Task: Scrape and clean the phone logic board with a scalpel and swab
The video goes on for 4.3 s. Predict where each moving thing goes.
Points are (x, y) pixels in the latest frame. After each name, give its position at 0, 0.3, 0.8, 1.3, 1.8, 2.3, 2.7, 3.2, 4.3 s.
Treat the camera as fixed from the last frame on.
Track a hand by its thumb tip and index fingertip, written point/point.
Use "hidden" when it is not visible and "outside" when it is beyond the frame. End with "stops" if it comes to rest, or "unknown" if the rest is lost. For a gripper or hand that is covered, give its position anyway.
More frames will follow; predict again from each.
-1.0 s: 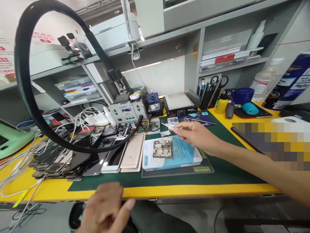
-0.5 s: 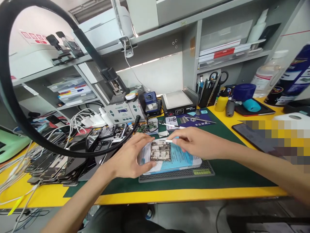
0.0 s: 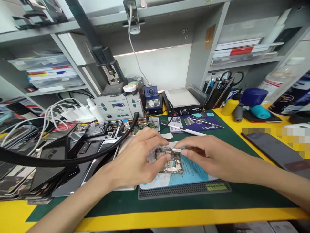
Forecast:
white-handled scalpel: (186, 131) (186, 131) (186, 131) (186, 131) (186, 131) (186, 131) (186, 131) (193, 129) (189, 123)
small brown tool with flat white tip: (178, 150) (182, 152) (178, 157) (176, 156) (182, 154) (190, 144) (203, 129) hidden hidden
left hand: (167, 155)/(168, 147) (168, 150)/(168, 156) (165, 156)/(166, 163) (155, 146)/(156, 150) (148, 141)/(145, 150) (154, 165)/(156, 148) (159, 173)/(159, 151) (159, 174)/(158, 152) (157, 171)/(158, 152)
right hand: (182, 152)/(172, 154) (182, 153)/(180, 160) (180, 158)/(180, 167) (187, 160)/(179, 160) (185, 155)/(182, 160) (187, 146)/(185, 149) (198, 134)/(205, 135) (190, 128)/(207, 135) (197, 118)/(220, 123)

